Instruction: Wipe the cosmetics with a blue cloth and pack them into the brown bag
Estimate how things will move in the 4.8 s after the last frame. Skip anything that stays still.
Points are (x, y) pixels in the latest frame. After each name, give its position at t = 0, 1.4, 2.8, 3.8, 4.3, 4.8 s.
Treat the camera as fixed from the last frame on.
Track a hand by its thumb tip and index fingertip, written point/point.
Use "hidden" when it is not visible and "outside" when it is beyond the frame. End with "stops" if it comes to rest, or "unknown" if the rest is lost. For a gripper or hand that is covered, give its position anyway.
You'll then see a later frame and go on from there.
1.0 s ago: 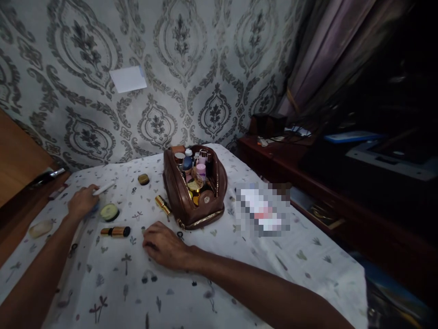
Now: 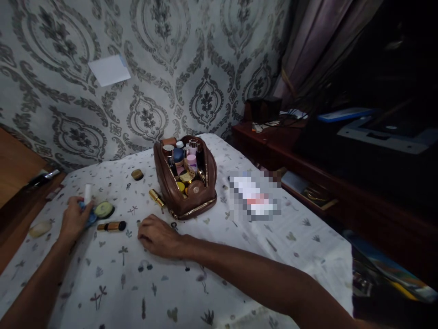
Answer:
blue cloth: hidden (103, 227) (132, 248) (117, 248) (119, 241) (112, 245)
white cosmetic tube: hidden (128, 228) (147, 217) (139, 233) (140, 227) (135, 231)
right hand: (140, 240)/(140, 244) (140, 226)/(142, 226) (141, 214)/(144, 215) (130, 242)/(140, 233) (133, 230)/(137, 230) (133, 237)/(138, 232)

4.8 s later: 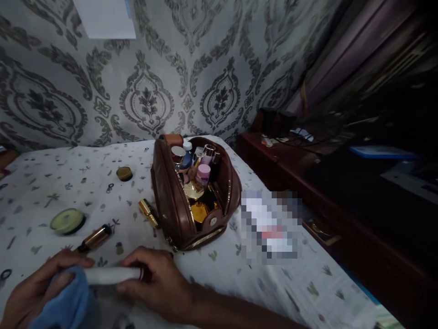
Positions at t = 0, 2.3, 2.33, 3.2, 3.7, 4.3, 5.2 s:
blue cloth: (67, 302) (116, 322) (124, 321) (175, 265) (175, 268) (173, 269) (79, 249)
white cosmetic tube: (112, 275) (168, 256) (174, 252) (213, 188) (177, 187) (169, 194) hidden
bronze bottle with black collar and gold cap: (94, 239) (94, 239) (94, 239) (94, 239) (94, 239) (94, 239) (102, 252)
left hand: (77, 261)/(85, 265) (112, 260)/(133, 253) (121, 258)/(138, 250) (177, 237)/(189, 218) (170, 241)/(187, 221) (167, 240)/(185, 218) (71, 231)/(81, 214)
right hand: (107, 293)/(116, 275) (196, 275)/(184, 210) (205, 266)/(194, 204) (216, 166)/(203, 142) (178, 175)/(168, 170) (174, 184)/(167, 193) (178, 233)/(161, 227)

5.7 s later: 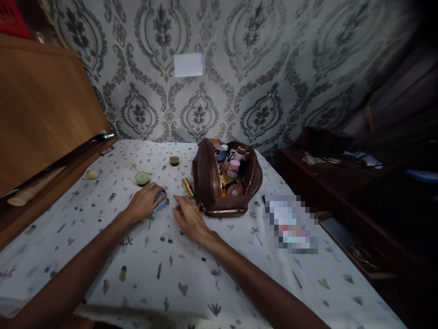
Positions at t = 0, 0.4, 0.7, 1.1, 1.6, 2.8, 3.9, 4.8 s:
blue cloth: (160, 202) (169, 207) (163, 212) (156, 208) (150, 209) (171, 222) (164, 216) (165, 215)
bronze bottle with black collar and gold cap: (164, 202) (173, 196) (171, 203) (168, 212) (167, 211) (182, 207) stops
left hand: (165, 193)/(165, 192) (170, 192)/(176, 188) (168, 190)/(170, 200) (165, 186)/(161, 201) (169, 193)/(161, 200) (176, 214)/(183, 211) (174, 205)/(167, 210) (173, 198)/(171, 204)
right hand: (175, 210)/(171, 197) (172, 219)/(169, 197) (165, 224)/(165, 202) (163, 227)/(164, 203) (173, 212)/(175, 210) (179, 205)/(184, 206) (180, 204)/(179, 199) (173, 217)/(175, 211)

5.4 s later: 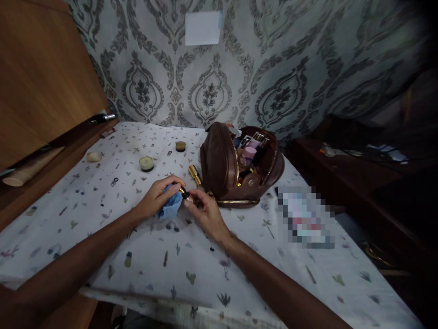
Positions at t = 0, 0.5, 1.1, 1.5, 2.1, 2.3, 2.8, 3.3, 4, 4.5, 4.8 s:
blue cloth: (171, 202) (174, 205) (165, 208) (164, 214) (209, 217) (227, 227) (230, 235) (237, 222) (240, 219) (238, 221) (236, 227)
bronze bottle with black collar and gold cap: (185, 195) (184, 194) (184, 209) (182, 221) (239, 211) (294, 195) (275, 164) (260, 173) (250, 175) (261, 171) (273, 162)
left hand: (182, 184)/(185, 188) (186, 196)/(185, 176) (180, 184)/(180, 193) (183, 189)/(179, 201) (231, 188)/(237, 181) (250, 198)/(248, 178) (237, 209)/(248, 202) (237, 206)/(253, 197) (235, 203)/(253, 198) stops
right hand: (184, 201)/(185, 199) (185, 195)/(182, 202) (180, 210)/(177, 204) (178, 223)/(176, 210) (238, 220)/(238, 201) (293, 202)/(293, 187) (269, 168)/(278, 148) (260, 178)/(255, 173) (249, 181)/(245, 180) (252, 174)/(252, 174) (269, 146)/(256, 152)

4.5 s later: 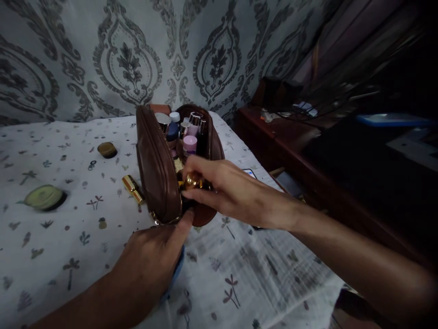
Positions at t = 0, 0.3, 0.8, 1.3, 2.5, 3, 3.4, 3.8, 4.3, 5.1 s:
blue cloth: (177, 268) (173, 281) (173, 281) (172, 283) (165, 297) (108, 206) (102, 224) (91, 234) (97, 235) (86, 240)
bronze bottle with black collar and gold cap: (194, 182) (203, 166) (203, 169) (188, 192) hidden hidden hidden hidden hidden hidden
gold lipstick tube: (133, 190) (133, 190) (133, 190) (133, 190) (133, 190) (133, 190) (125, 201) (118, 216) (112, 220) (114, 217)
left hand: (174, 235)/(194, 215) (171, 236)/(193, 214) (169, 236)/(193, 212) (172, 234)/(193, 212) (178, 240)/(191, 211) (111, 177)/(120, 166) (111, 199)/(122, 197) (90, 213)/(103, 214) (99, 234)/(104, 220) (87, 228)/(91, 234)
right hand: (183, 189)/(183, 189) (189, 145)/(181, 154) (206, 175)/(202, 173) (193, 201)/(187, 206) (212, 195)/(195, 196) (198, 208)/(181, 189) (150, 269)/(130, 262) (119, 240)/(115, 212) (96, 239)/(104, 227) (79, 248)/(96, 213)

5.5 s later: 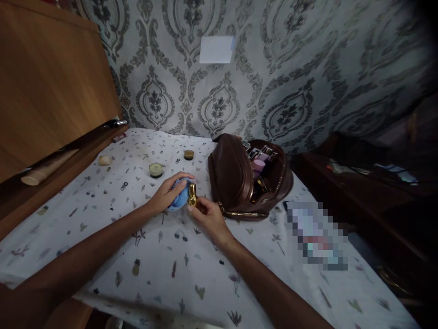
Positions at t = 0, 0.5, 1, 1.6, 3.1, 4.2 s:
blue cloth: (179, 196) (179, 199) (177, 199) (177, 197) (179, 198) (184, 205)
left hand: (188, 179)/(195, 180) (191, 185)/(191, 188) (190, 182)/(185, 190) (189, 181)/(185, 189) (192, 185)/(186, 189) (199, 201)/(198, 184)
right hand: (187, 205)/(193, 210) (185, 208)/(195, 210) (188, 210)/(197, 197) (187, 207)/(196, 201) (190, 203)/(194, 201) (193, 201)/(191, 199)

